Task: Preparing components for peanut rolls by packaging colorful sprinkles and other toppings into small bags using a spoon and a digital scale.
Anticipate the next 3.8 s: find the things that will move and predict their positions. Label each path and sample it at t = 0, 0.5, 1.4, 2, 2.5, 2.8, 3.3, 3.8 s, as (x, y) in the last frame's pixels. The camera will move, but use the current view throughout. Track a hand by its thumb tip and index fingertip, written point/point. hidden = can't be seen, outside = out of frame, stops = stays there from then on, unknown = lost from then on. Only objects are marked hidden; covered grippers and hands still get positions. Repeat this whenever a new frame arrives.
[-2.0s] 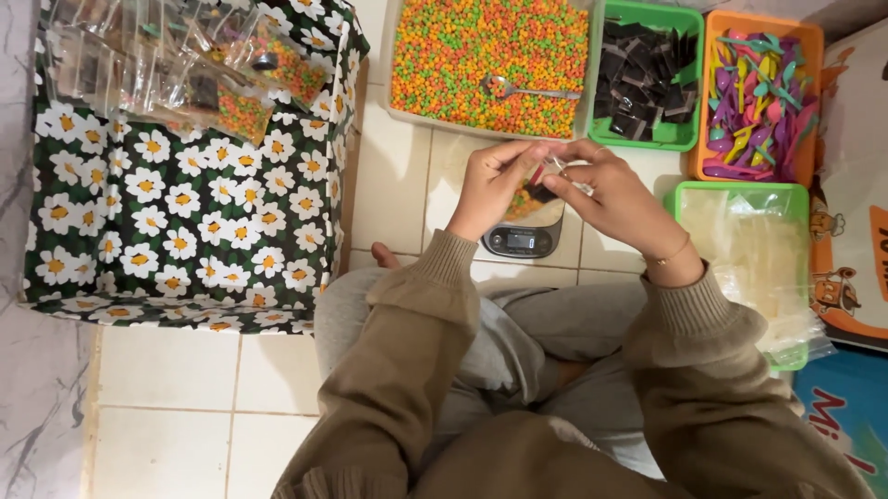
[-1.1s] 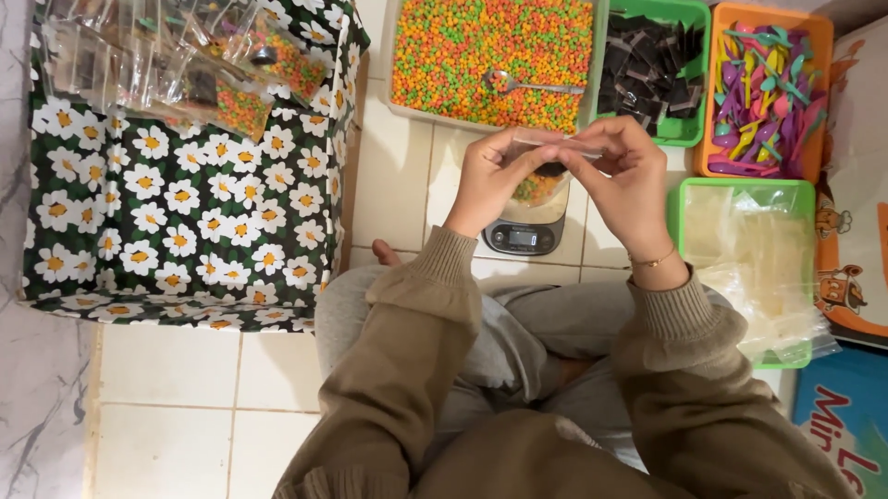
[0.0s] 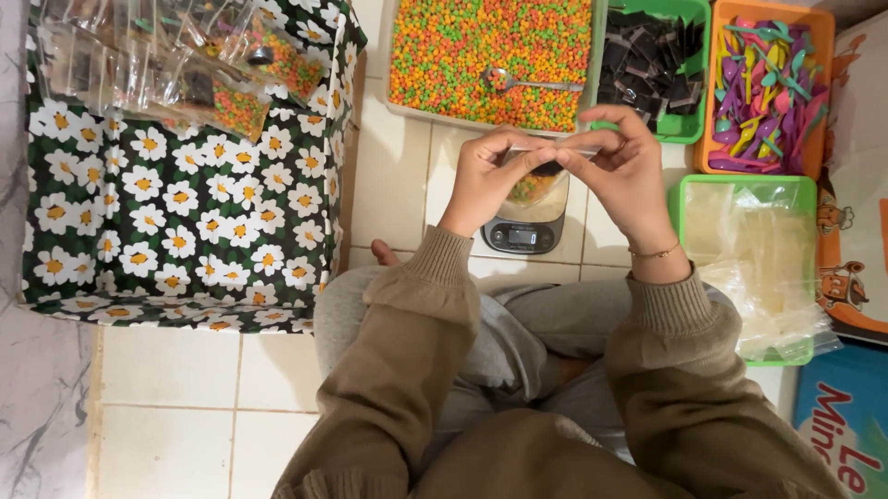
clear bag of sprinkles: (537, 171) (544, 165) (538, 169) (542, 164) (541, 167) (541, 167) (310, 91) (212, 72)
left hand: (549, 156)/(546, 150) (541, 145)/(545, 138) (541, 138)/(546, 134) (541, 156)/(535, 147) (537, 154)/(530, 149) (534, 148)/(532, 140) (295, 83)/(284, 75) (191, 79)/(182, 72)
right hand: (550, 157)/(577, 121) (561, 151)/(569, 141) (555, 147)/(564, 138) (551, 153)/(554, 139) (557, 143)/(559, 138) (562, 135)/(560, 131) (599, 204)/(610, 166) (607, 250)/(609, 221)

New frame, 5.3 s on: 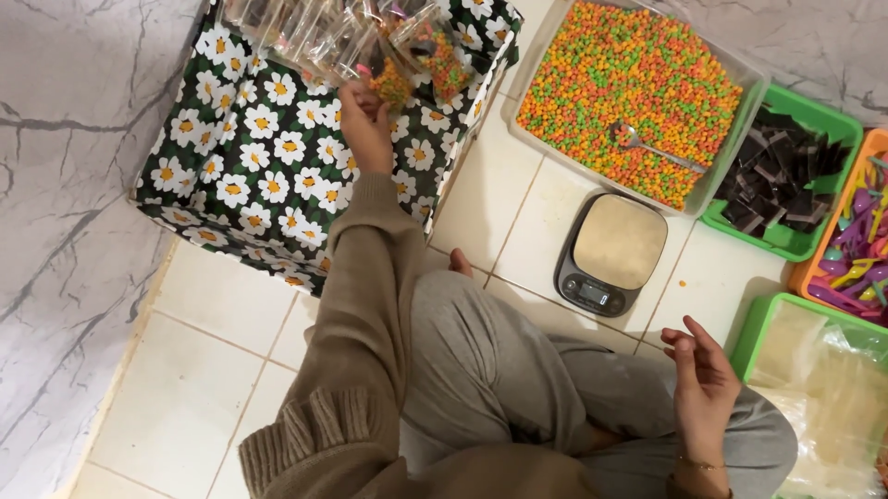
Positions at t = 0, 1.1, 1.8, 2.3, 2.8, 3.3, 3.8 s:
clear bag of sprinkles: (375, 67) (402, 66) stops
small clear zip bag: hidden (784, 426) (871, 479) outside (731, 438) (777, 476) outside
left hand: (386, 108)/(368, 92) (541, 212)/(527, 199) (602, 270)/(617, 250) (771, 472)/(781, 462) (715, 473)/(702, 452) outside/(732, 489) outside
right hand: (680, 342)/(686, 320) (786, 414)/(807, 408) outside outside (741, 490)/(759, 485) outside outside

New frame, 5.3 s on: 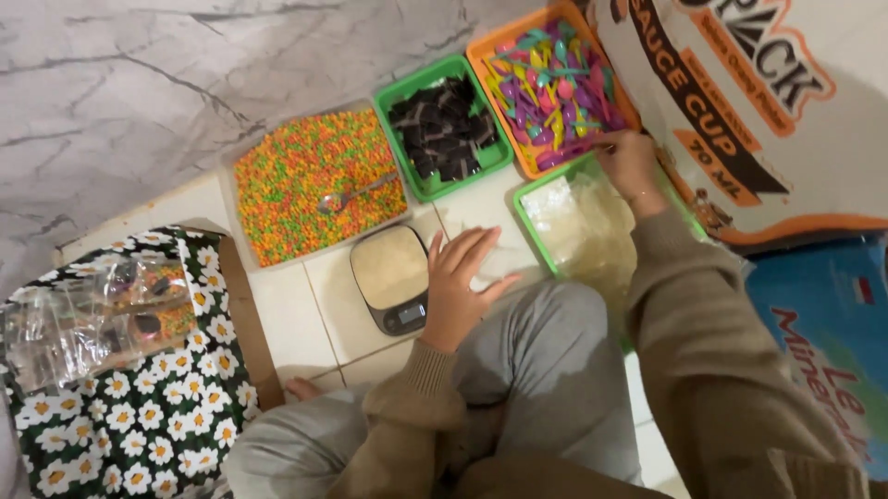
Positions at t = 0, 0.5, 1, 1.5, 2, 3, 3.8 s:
small clear zip bag: (488, 263) (463, 260) (472, 266) (483, 300) (443, 304) (297, 204) (297, 207)
metal spoon: (355, 194) (355, 194) (355, 194) (355, 194) (355, 194) (377, 188) (363, 202)
small pink plastic spoon: hidden hidden (552, 182) (486, 291) (448, 293) hidden hidden
left hand: (520, 277)/(498, 226) (493, 275)/(455, 223) (505, 274)/(463, 225) (516, 305)/(475, 265) (478, 317)/(428, 272) (322, 211)/(275, 195) (322, 209)/(270, 194)
right hand: (597, 150)/(591, 139) (591, 122)/(589, 127) (591, 171)/(595, 161) (498, 293)/(495, 281) (458, 297)/(452, 289) (401, 181)/(403, 171) (382, 175)/(383, 185)

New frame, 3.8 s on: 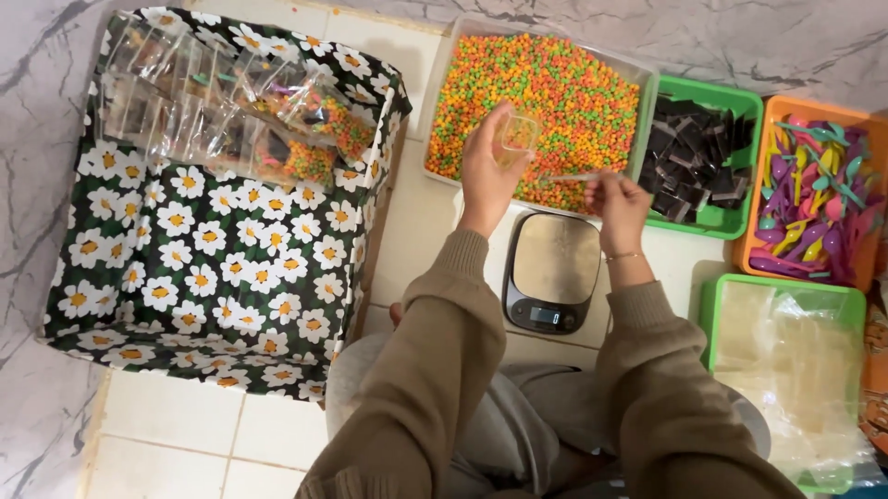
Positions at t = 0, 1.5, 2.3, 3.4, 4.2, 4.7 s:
small clear zip bag: (518, 140) (512, 128) (515, 130) (503, 127) stops
metal spoon: (566, 179) (563, 153) (574, 111) (607, 122) (564, 158) (584, 149)
left hand: (536, 160)/(509, 106) (530, 152)/(500, 96) (531, 152)/(504, 98) (523, 149)/(494, 98) stops
right hand: (607, 169)/(598, 179) (608, 150)/(594, 155) (629, 106)/(616, 110) (684, 123)/(666, 125) (595, 153)/(584, 157) (639, 150)/(624, 154)

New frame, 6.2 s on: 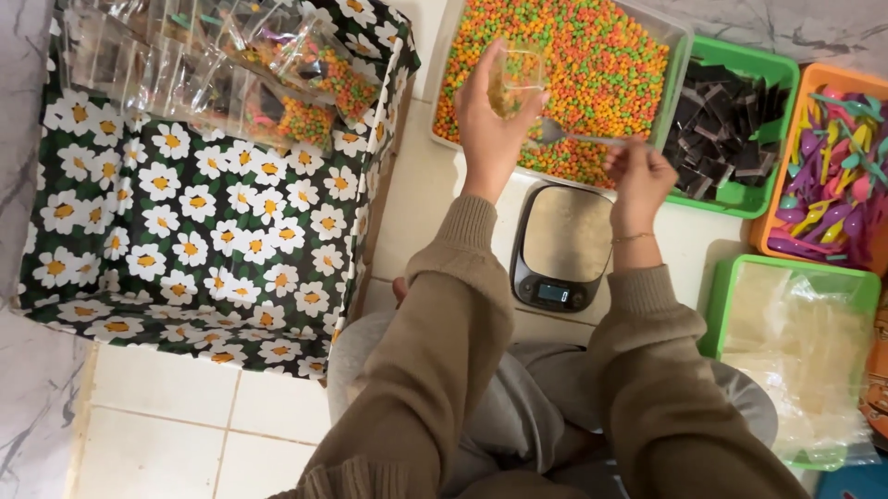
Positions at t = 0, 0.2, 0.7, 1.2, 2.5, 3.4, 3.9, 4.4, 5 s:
small clear zip bag: (518, 80) (520, 83) (528, 86) (536, 88) (580, 257) (586, 262) (586, 262) (584, 254) (668, 258)
metal spoon: (583, 137) (624, 116) (645, 71) (591, 140) stops
left hand: (544, 101)/(501, 44) (543, 108)/(507, 48) (554, 111)/(512, 48) (569, 110)/(518, 49) (511, 192)/(499, 162) (501, 189)/(484, 163) (500, 188)/(481, 163) (574, 266)/(562, 200) (640, 272)/(654, 202)
right hand: (637, 138)/(623, 143) (691, 122)/(673, 134) (719, 98)/(699, 86) (624, 147)/(647, 124) (628, 261)/(630, 262) (737, 346)/(747, 343) (704, 324)/(706, 318) (620, 249)/(627, 247) (688, 254)/(695, 236)

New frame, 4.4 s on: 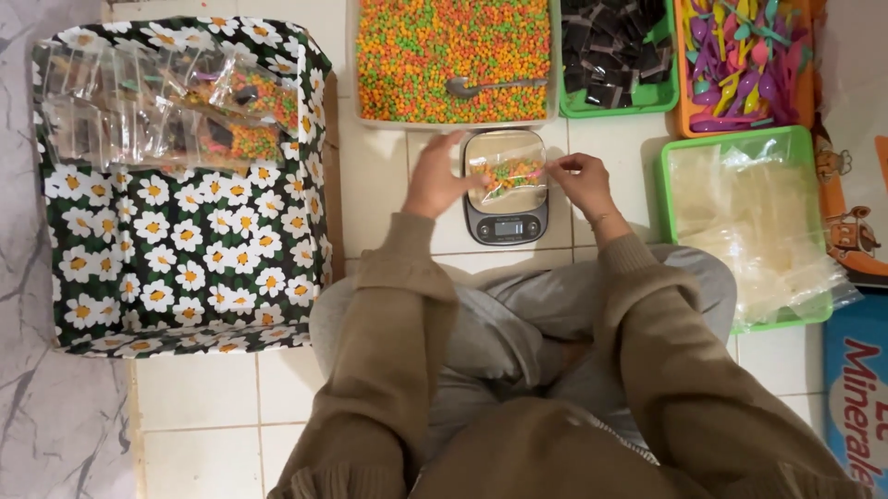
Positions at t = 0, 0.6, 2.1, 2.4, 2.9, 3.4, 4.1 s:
small clear zip bag: (511, 176) (525, 119) (485, 122) (487, 123) (484, 118) (498, 130) (491, 132)
small dark topping sachet: hidden hidden (508, 120) (511, 123) (498, 124) (521, 136) (512, 138)
left hand: (495, 183)/(466, 131) (536, 157)/(513, 88) (531, 140)/(504, 87) (533, 142)/(509, 89) (537, 137)/(495, 86) (513, 118)/(516, 106) (512, 119)/(518, 115)
right hand: (550, 166)/(558, 164) (567, 125)/(563, 106) (513, 121)/(513, 117) (532, 126)/(516, 129) (543, 127)/(548, 66) (538, 132)/(548, 114) (522, 134)/(527, 114)

